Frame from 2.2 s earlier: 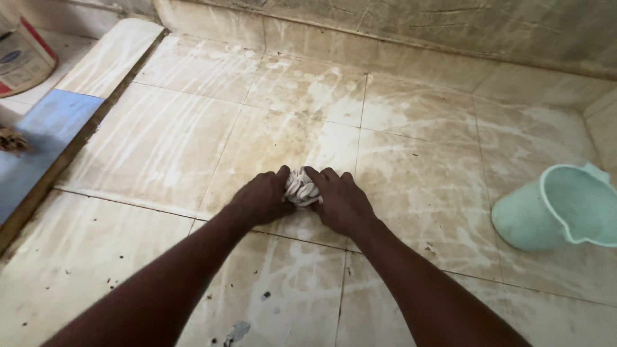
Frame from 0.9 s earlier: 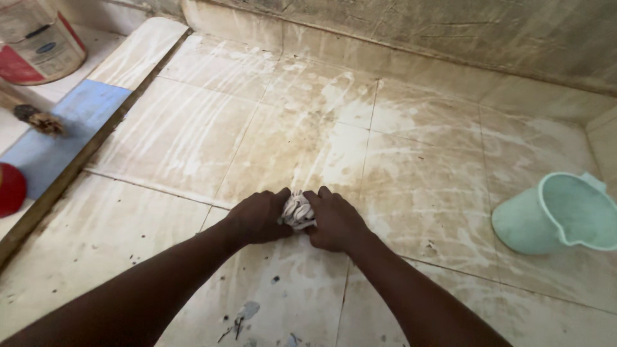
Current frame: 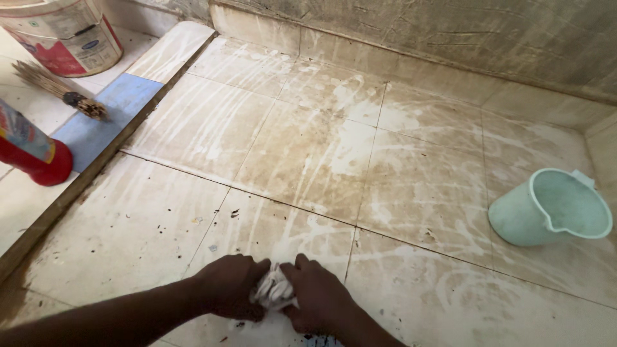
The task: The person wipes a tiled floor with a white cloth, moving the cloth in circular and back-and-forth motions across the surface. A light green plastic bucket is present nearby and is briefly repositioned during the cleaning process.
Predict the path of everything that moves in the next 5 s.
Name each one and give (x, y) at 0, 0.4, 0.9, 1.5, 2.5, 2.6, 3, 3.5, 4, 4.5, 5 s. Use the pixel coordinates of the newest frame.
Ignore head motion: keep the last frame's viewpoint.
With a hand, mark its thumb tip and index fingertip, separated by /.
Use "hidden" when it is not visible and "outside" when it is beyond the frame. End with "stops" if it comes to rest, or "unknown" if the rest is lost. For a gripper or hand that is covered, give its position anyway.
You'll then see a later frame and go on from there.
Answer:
white cloth: (275, 287) (293, 255) (314, 161) (307, 187) (285, 274) (288, 270) (321, 187) (327, 187) (327, 173) (330, 139) (327, 140)
left hand: (257, 319)/(259, 276) (270, 281)/(270, 247) (297, 174)/(294, 154) (294, 208)/(288, 181) (257, 299)/(247, 285) (260, 294)/(249, 280) (303, 204)/(299, 174) (311, 199)/(311, 175) (308, 183)/(309, 169) (317, 151)/(313, 138) (318, 157)/(313, 132)
right hand: (286, 315)/(284, 273) (298, 278)/(299, 251) (324, 178)/(325, 149) (312, 200)/(314, 175) (286, 299)/(293, 268) (290, 291)/(297, 260) (329, 207)/(332, 172) (334, 209)/(336, 174) (338, 191)/(337, 161) (338, 152)/(339, 127) (325, 164)/(335, 125)

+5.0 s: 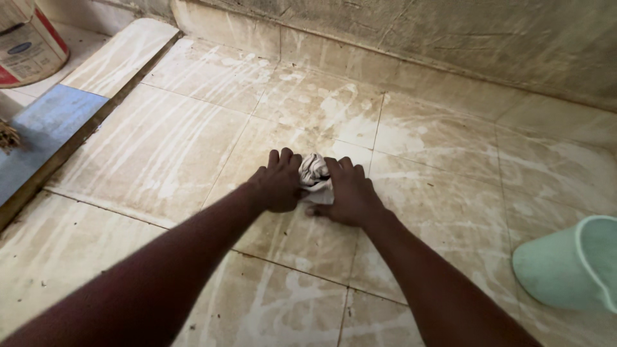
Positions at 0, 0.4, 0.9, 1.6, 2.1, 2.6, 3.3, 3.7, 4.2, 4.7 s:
white cloth: (314, 175) (314, 174) (312, 199) (310, 261) (316, 263) (319, 228) (322, 167) (322, 177) (322, 213) (329, 251)
left hand: (303, 197)/(297, 163) (299, 199)/(291, 174) (290, 226)/(285, 204) (290, 289)/(282, 258) (296, 290)/(287, 255) (302, 235)/(292, 224) (314, 179)/(299, 170) (316, 198)/(299, 182) (319, 238)/(299, 224) (317, 276)/(298, 250)
right hand: (313, 209)/(325, 157) (322, 199)/(327, 165) (316, 224)/(325, 194) (318, 295)/(325, 257) (318, 301)/(330, 250) (322, 256)/(336, 216) (323, 188)/(338, 160) (324, 201)/(338, 174) (325, 241)/(340, 211) (328, 281)/(347, 246)

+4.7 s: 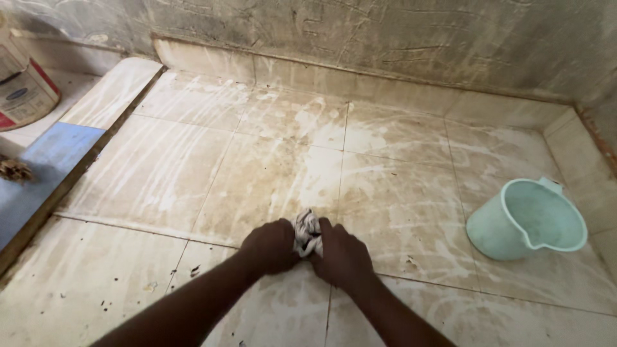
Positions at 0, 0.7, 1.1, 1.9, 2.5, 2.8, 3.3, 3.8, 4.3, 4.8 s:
white cloth: (308, 233) (308, 218) (306, 190) (308, 159) (308, 171) (309, 187) (314, 219) (319, 234) (322, 225) (324, 211)
left hand: (301, 255)/(284, 238) (301, 232)/(287, 213) (307, 205)/(284, 193) (310, 179)/(286, 166) (309, 189)/(291, 183) (309, 207)/(292, 199) (313, 242)/(288, 224) (313, 251)/(295, 230) (307, 224)/(301, 220) (318, 221)/(302, 208)
right hand: (309, 255)/(321, 227) (309, 244)/(324, 209) (308, 210)/(320, 183) (308, 177)/(322, 156) (308, 190)/(321, 169) (309, 206)/(322, 185) (316, 241)/(329, 215) (319, 257)/(337, 223) (318, 244)/(338, 221) (321, 231)/(342, 204)

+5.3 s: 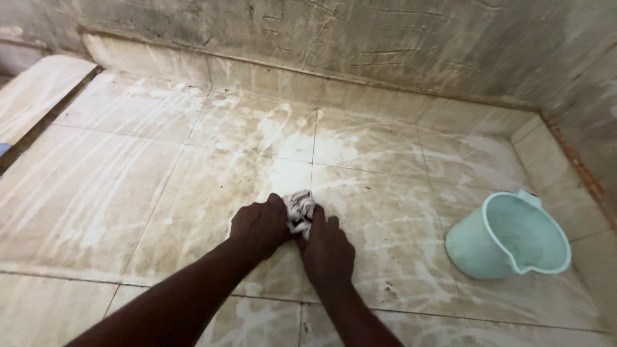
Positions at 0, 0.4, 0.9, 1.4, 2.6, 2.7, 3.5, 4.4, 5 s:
white cloth: (300, 212) (302, 198) (303, 215) (299, 212) (297, 295) (295, 304) (308, 288) (298, 300) (298, 289)
left hand: (297, 227)/(272, 211) (298, 221)/(276, 201) (292, 237)/(288, 203) (293, 238)/(281, 210) (291, 340)/(275, 289) outside/(271, 293) (283, 310)/(289, 261) (290, 329)/(275, 273) (285, 312)/(285, 267)
right hand: (295, 231)/(317, 206) (298, 222)/(316, 199) (288, 254)/(315, 199) (303, 238)/(313, 209) (297, 338)/(317, 293) outside/(319, 299) (313, 318)/(314, 266) (303, 325)/(302, 272) (313, 311)/(309, 266)

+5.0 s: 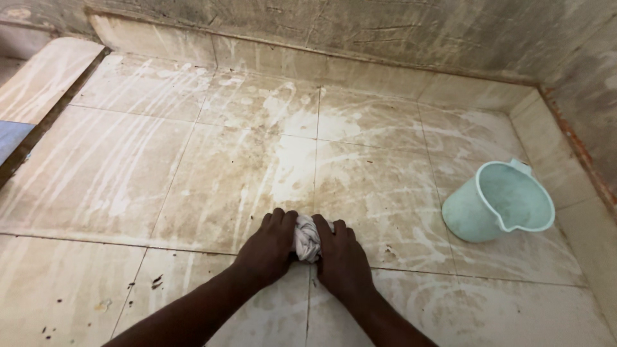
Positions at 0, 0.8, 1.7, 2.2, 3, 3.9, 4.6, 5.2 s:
white cloth: (308, 238) (306, 193) (304, 177) (307, 170) (303, 224) (311, 228) (306, 185) (306, 159)
left hand: (296, 257)/(295, 220) (295, 206)/(293, 181) (300, 202)/(293, 162) (304, 196)/(293, 167) (294, 251)/(288, 214) (300, 251)/(292, 222) (304, 206)/(288, 179) (304, 179)/(288, 155)
right hand: (321, 257)/(317, 218) (322, 205)/(318, 173) (305, 204)/(307, 155) (308, 191)/(314, 163) (301, 252)/(314, 214) (318, 254)/(318, 214) (310, 205)/(316, 170) (317, 173)/(314, 144)

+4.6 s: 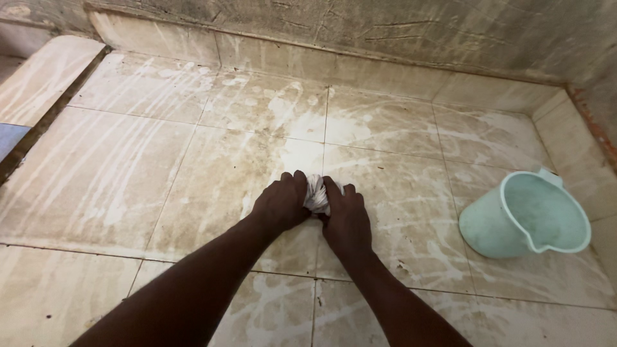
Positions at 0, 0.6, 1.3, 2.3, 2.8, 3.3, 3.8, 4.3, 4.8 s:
white cloth: (316, 194) (317, 164) (315, 170) (310, 232) (312, 268) (313, 237) (313, 169) (313, 169) (311, 175)
left hand: (313, 216)/(296, 185) (314, 186)/(297, 159) (312, 194)/(299, 176) (294, 260)/(292, 241) (294, 300)/(290, 275) (301, 265)/(291, 237) (302, 191)/(291, 164) (309, 191)/(298, 170) (303, 199)/(295, 183)
right hand: (319, 215)/(327, 178) (328, 181)/(325, 148) (321, 196)/(325, 164) (315, 260)/(319, 230) (316, 302)/(323, 266) (322, 269)/(326, 222) (320, 194)/(324, 151) (314, 191)/(324, 162) (313, 200)/(324, 175)

